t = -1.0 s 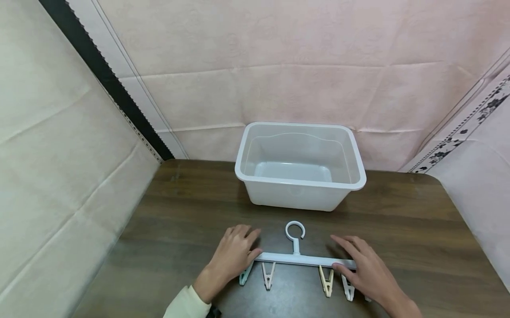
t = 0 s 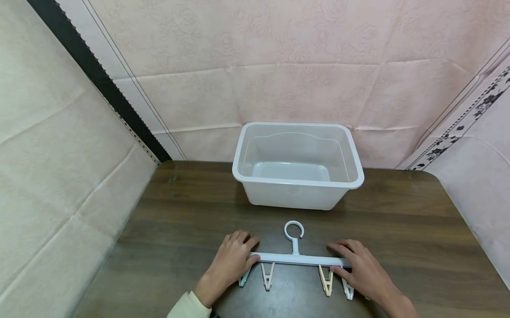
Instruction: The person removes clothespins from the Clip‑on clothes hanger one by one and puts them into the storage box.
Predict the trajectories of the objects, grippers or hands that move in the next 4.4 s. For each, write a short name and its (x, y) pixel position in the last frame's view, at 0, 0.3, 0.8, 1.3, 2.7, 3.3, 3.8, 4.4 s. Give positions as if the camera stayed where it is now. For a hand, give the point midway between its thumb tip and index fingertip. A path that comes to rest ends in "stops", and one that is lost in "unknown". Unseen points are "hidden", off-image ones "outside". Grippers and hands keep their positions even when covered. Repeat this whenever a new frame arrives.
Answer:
light blue clip-on clothes hanger: (296, 259) (296, 259) (296, 259) (296, 259) (298, 257) (299, 252) (297, 248) (298, 237)
white clothespin: (348, 289) (348, 289) (349, 288) (350, 289) (351, 285) (353, 279) (353, 275) (359, 264)
beige clothespin: (326, 282) (326, 282) (326, 281) (327, 282) (328, 279) (326, 271) (326, 267) (329, 255)
left hand: (257, 248) (257, 250) (255, 257) (255, 257) (256, 254) (254, 253) (252, 250) (249, 239)
right hand: (328, 258) (329, 260) (330, 263) (331, 264) (335, 262) (337, 255) (337, 252) (341, 240)

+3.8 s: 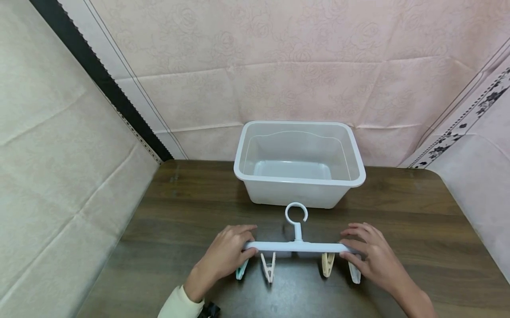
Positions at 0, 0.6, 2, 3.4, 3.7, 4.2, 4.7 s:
light blue clip-on clothes hanger: (298, 246) (299, 236) (298, 227) (292, 221) (290, 221) stops
gray clothespin: hidden hidden hidden (371, 229) (372, 227) (376, 225) (385, 225)
white clothespin: (355, 273) (360, 262) (361, 247) (354, 236) (352, 234) (355, 234) (350, 230)
beige clothespin: (328, 265) (330, 253) (328, 239) (322, 234) (320, 233) (322, 233) (319, 230)
left hand: (254, 248) (250, 238) (257, 228) (253, 225) stops
right hand: (339, 250) (342, 238) (347, 227) (374, 213) (377, 214) (377, 217) (380, 224)

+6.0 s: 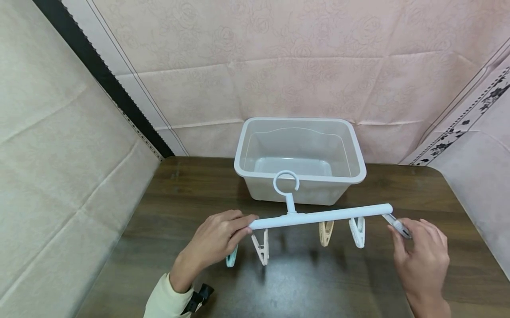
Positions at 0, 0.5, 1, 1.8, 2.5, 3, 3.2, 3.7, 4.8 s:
light blue clip-on clothes hanger: (292, 219) (290, 219) (289, 219) (287, 217) (284, 218) stops
gray clothespin: (398, 227) (397, 224) (396, 229) (403, 235) (380, 200) (367, 171) (358, 163) (344, 153) hidden
white clothespin: (358, 232) (350, 229) (349, 231) (347, 226) (342, 228) (340, 226) (337, 226) stops
beige clothespin: (325, 233) (321, 232) (321, 233) (319, 230) (316, 230) (313, 230) stops
left hand: (253, 225) (250, 225) (250, 224) (248, 224) (246, 224) stops
right hand: (395, 224) (396, 222) (393, 226) (403, 232) (380, 197) (363, 167) (352, 157) (339, 150) (339, 148)

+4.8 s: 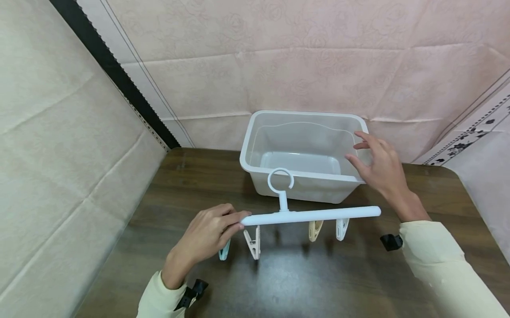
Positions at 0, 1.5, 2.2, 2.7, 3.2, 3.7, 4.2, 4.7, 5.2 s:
white clothespin: (342, 229) (348, 220) (350, 219) (352, 218) (353, 219) (355, 223) (359, 225) (364, 226) (367, 228)
beige clothespin: (315, 231) (320, 224) (321, 222) (323, 222) (323, 226) (324, 227) (323, 226) (323, 228) (323, 234)
right hand: (349, 145) (384, 194) (388, 214) (365, 222) (349, 218) (350, 222) (354, 223) (362, 223) (364, 226)

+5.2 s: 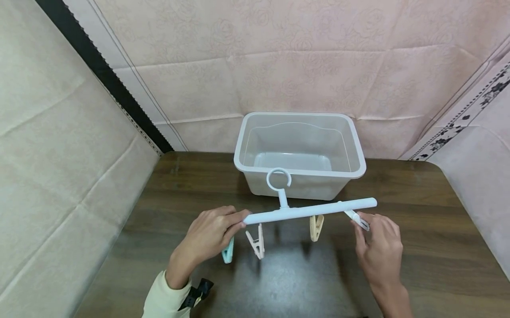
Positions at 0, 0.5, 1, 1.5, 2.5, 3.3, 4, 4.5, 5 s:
light blue clip-on clothes hanger: (285, 214) (284, 212) (283, 209) (279, 210) (276, 211) (274, 210) (275, 209) (280, 207) (285, 205)
white clothespin: (358, 220) (356, 220) (353, 224) (365, 204) (347, 159) hidden hidden hidden hidden
beige clothespin: (316, 228) (316, 225) (315, 222) (309, 222) (305, 222) (303, 221) (305, 220) (312, 217) (318, 216)
right hand: (355, 218) (355, 218) (353, 223) (365, 201) (347, 155) (335, 148) (343, 153) (362, 183) (352, 216)

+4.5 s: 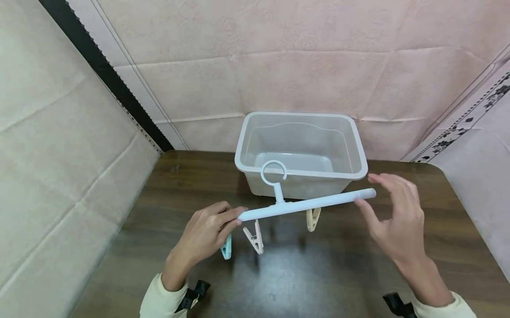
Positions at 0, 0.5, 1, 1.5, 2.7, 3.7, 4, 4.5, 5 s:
light blue clip-on clothes hanger: (280, 208) (286, 207) (290, 205) (292, 208) (291, 210) (290, 210) (287, 208) (286, 209) (285, 211)
beige clothespin: (312, 219) (319, 218) (324, 217) (326, 218) (337, 221) (337, 221) (336, 221) (341, 220) (359, 177)
right hand: (364, 186) (354, 219) (329, 216) (318, 220) (335, 223) (334, 221) (336, 221) (340, 218) (360, 175)

